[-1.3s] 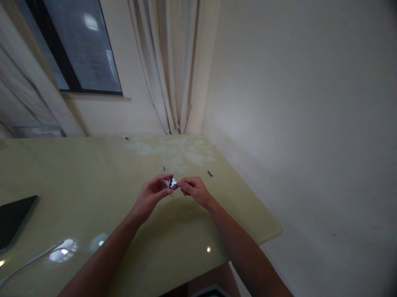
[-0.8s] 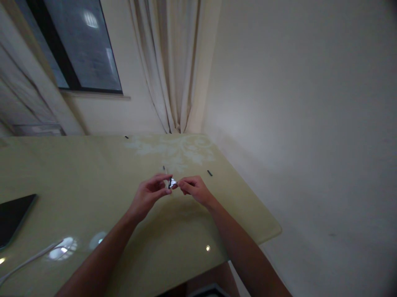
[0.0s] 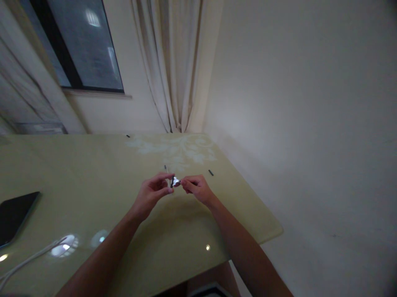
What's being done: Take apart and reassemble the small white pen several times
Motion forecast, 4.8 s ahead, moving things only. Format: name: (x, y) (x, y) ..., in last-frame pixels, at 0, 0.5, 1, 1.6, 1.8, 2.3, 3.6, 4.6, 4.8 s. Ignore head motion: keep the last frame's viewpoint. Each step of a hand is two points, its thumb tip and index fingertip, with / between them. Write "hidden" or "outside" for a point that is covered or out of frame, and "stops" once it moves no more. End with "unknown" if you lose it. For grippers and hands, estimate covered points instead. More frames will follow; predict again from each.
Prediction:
black and silver razor handle: (180, 182) (179, 183) (179, 183) (179, 183) (179, 183) (180, 180) (180, 179) (216, 168) (218, 173)
dark razor blade cartridge: (172, 181) (172, 182) (173, 182) (173, 182) (173, 182) (173, 178) (172, 178) (212, 165) (212, 165)
thin white toothbrush with dark bristles: (167, 171) (167, 171) (167, 171) (167, 171) (167, 171) (167, 171) (167, 171) (167, 171) (180, 170)
left hand: (174, 189)/(173, 176) (175, 189)/(174, 176) (176, 190)/(174, 177) (176, 189)/(175, 177) (176, 189)/(174, 177) (173, 183)/(173, 174) (174, 182)/(173, 175) (166, 186)/(163, 194) (173, 184)/(170, 192)
right hand: (182, 181)/(175, 187) (181, 182)/(176, 189) (180, 183)/(184, 194) (179, 183)/(180, 192) (178, 183)/(177, 190) (181, 179)/(175, 184) (176, 182)/(176, 184) (213, 164)/(214, 169) (194, 164)/(192, 173)

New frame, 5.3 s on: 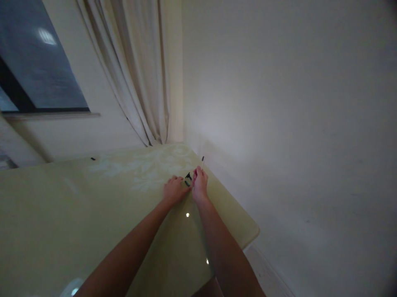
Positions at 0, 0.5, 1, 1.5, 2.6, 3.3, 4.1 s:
dark razor blade cartridge: (187, 183) (152, 201) (144, 206) (148, 204) (138, 202) stops
thin white toothbrush with dark bristles: (200, 168) (177, 180) (143, 197) (145, 197) (137, 201) (139, 200) (140, 206)
left hand: (189, 186)/(184, 181) (157, 204)/(154, 196) (150, 209)/(146, 197) (151, 210)/(148, 203) (141, 204)/(142, 195) stops

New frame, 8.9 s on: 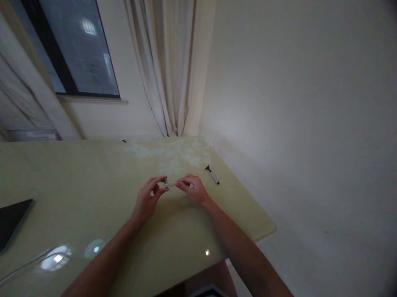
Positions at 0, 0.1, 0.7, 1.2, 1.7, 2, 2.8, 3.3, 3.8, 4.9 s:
black and silver razor handle: (213, 176) (213, 176) (213, 176) (213, 176) (213, 176) (213, 176) (213, 176) (213, 176) (212, 171) (176, 179)
dark razor blade cartridge: (207, 167) (207, 167) (207, 167) (207, 167) (207, 167) (207, 167) (207, 167) (207, 167) (208, 167) (171, 174)
dark razor blade cartridge: (166, 181) (166, 184) (164, 182) (164, 181) (163, 181) (165, 184) (201, 177) (201, 176) (202, 176) (146, 184)
thin white toothbrush with dark bristles: (176, 185) (176, 182) (177, 182) (178, 181) (178, 180) (178, 181) (221, 168) (220, 170) (224, 176) (224, 176)
left hand: (166, 186)/(166, 178) (166, 187)/(166, 178) (165, 186)/(165, 178) (165, 185)/(165, 177) (165, 185)/(164, 177) (166, 187)/(166, 179) (201, 181)/(200, 176) (203, 179)/(199, 173) (203, 179)/(200, 174) (146, 186)/(145, 181)
right hand: (176, 181)/(176, 183) (176, 181)/(176, 183) (176, 182)/(175, 184) (175, 182)/(175, 185) (176, 181)/(176, 184) (176, 181)/(175, 184) (221, 172)/(219, 170) (221, 173)/(219, 173) (210, 169)/(208, 170) (179, 182)/(176, 180)

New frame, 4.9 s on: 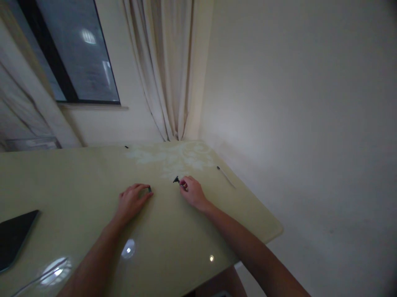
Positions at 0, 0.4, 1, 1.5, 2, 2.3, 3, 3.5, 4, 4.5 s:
black and silver razor handle: (182, 184) (158, 185) (159, 189) (159, 189) (159, 189) (159, 189) (164, 189) (174, 186) (190, 200) (193, 200)
dark razor blade cartridge: (176, 179) (156, 179) (156, 180) (156, 180) (156, 180) (156, 180) (157, 179) (170, 171) (172, 192) (171, 194)
thin white toothbrush with dark bristles: (226, 177) (226, 177) (216, 177) (168, 184) (169, 187) (171, 186) (171, 182) stops
left hand: (150, 191)/(149, 187) (149, 192)/(148, 187) (165, 197)/(167, 191) (162, 198)/(165, 194) (155, 192)/(155, 189) (146, 190)/(148, 188) (160, 194)/(153, 202) (167, 196)/(161, 203) (168, 196)/(168, 185) (167, 198)/(170, 189)
right hand: (183, 187)/(180, 185) (160, 185)/(160, 181) (219, 179)/(214, 177) (167, 192)/(165, 190) (166, 199)/(166, 188) (168, 200)/(168, 197) (169, 193)/(168, 190) (175, 181)/(172, 188) (174, 192)/(171, 207) (174, 196)/(175, 207)

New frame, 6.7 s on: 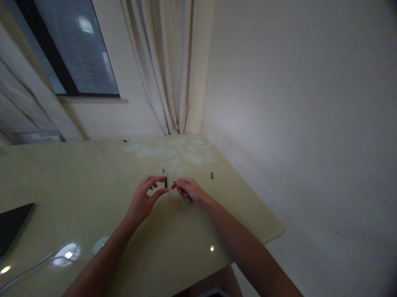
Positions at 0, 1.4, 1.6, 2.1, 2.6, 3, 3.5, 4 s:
dark razor blade cartridge: (166, 182) (170, 194) (167, 186) stops
left hand: (165, 187)/(165, 179) (172, 193)/(176, 191) (168, 190)/(170, 181) (168, 192)/(169, 180) (169, 193)/(169, 181) (171, 193)/(170, 182) stops
right hand: (175, 182)/(174, 188) (175, 197)/(176, 192) (178, 188)/(176, 187) (174, 190)/(171, 192) stops

